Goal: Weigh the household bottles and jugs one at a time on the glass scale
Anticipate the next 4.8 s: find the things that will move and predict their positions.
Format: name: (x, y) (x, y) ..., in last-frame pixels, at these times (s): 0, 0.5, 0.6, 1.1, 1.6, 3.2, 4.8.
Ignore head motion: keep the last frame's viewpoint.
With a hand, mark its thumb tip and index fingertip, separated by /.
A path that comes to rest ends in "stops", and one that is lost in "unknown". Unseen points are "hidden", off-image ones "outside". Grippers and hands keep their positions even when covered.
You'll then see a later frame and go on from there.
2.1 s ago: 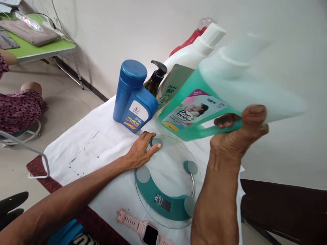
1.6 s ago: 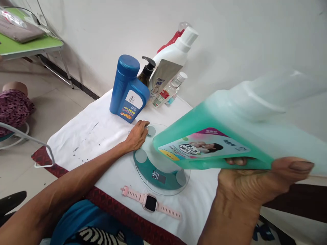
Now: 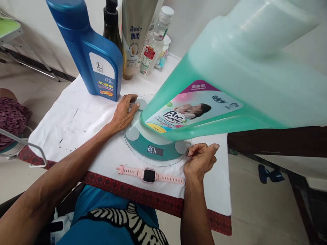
green detergent jug: (225, 88) (225, 88) (225, 88) (225, 88) (195, 107) (242, 48) (242, 48)
right hand: (223, 146)/(192, 151) (221, 145)/(192, 151) (221, 144)/(192, 151) (261, 144)/(220, 138) (254, 114)/(232, 119) (293, 34)/(278, 39) (159, 56)/(176, 45)

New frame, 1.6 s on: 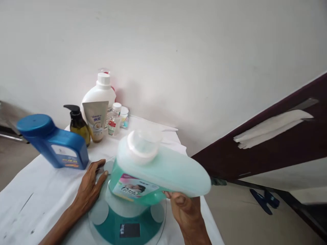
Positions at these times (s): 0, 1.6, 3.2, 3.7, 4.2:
green detergent jug: (148, 174) (172, 115) stops
pink wet wipes pack: (124, 118) (124, 118) (129, 120) (136, 127) (130, 194)
right hand: (172, 190)/(170, 187) (188, 114)/(186, 113) (124, 122)/(134, 114) (135, 128)/(143, 127) (133, 206)/(142, 182)

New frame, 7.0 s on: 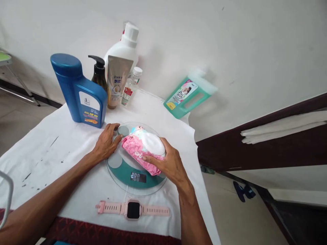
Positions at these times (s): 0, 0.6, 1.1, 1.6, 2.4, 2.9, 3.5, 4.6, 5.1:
pink wet wipes pack: (144, 149) (164, 104) (156, 97) (162, 102) stops
clear bottle with white cap: (131, 86) (131, 86) (131, 86) (130, 87) (151, 132) (154, 141) (158, 136) (158, 136) (153, 141)
right hand: (141, 154)/(150, 142) (164, 102)/(172, 105) (150, 90)/(163, 88) (128, 71)/(133, 75) (158, 112)/(161, 110) (165, 147)/(168, 125) (191, 151)/(176, 153) (181, 145)/(177, 139) (139, 141)/(147, 127)

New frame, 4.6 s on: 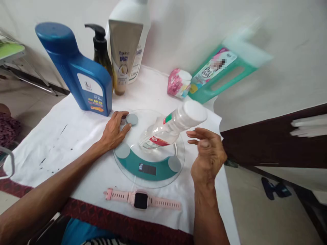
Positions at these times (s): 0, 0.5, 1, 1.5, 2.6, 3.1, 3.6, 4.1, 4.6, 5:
clear bottle with white cap: (170, 127) (165, 131) (211, 87) (204, 84) hidden hidden (206, 84) stops
beige Rejoice tube: (124, 56) (124, 56) (124, 56) (124, 56) (158, 55) (190, 108) (205, 116) (204, 116) (204, 116) (195, 120)
right hand: (202, 137)/(196, 129) (146, 132)/(157, 115) (202, 81)/(218, 77) (197, 80)/(215, 77) (152, 50)/(165, 51) (191, 105)/(196, 101) (236, 144)/(199, 132) (229, 144)/(197, 138) (225, 145)/(196, 137) (189, 144)/(215, 115)

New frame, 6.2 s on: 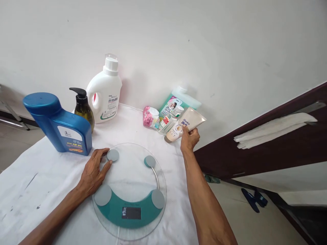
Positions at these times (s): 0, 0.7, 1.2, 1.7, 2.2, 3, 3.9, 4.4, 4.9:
beige Rejoice tube: (184, 125) (196, 118) stops
blue oil bottle: (62, 127) (62, 127) (61, 128) (133, 138) (146, 155) (156, 143) (156, 143) (145, 156) (180, 139)
right hand: (183, 125)/(184, 128) (85, 141)/(100, 122) (54, 132)/(76, 126) (131, 147)/(149, 141) (144, 171)/(158, 160) (179, 167)/(167, 170) (175, 167)/(162, 167) (145, 172)/(158, 151) (177, 146)/(187, 146)

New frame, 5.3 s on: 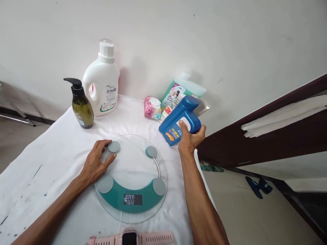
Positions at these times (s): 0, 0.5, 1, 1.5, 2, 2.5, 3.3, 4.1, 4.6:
blue oil bottle: (180, 121) (173, 117) (166, 119) stops
dark olive pump bottle: (82, 105) (82, 105) (82, 105) (92, 108) (143, 155) (155, 152) (162, 146) (162, 146) (143, 157)
right hand: (180, 120)/(190, 126) (172, 114)/(184, 118) (74, 108)/(90, 97) (78, 93)/(89, 91) (137, 143)/(143, 139) (185, 159)/(170, 152) (173, 161)/(164, 161) (173, 161)/(163, 159) (136, 153)/(143, 141)

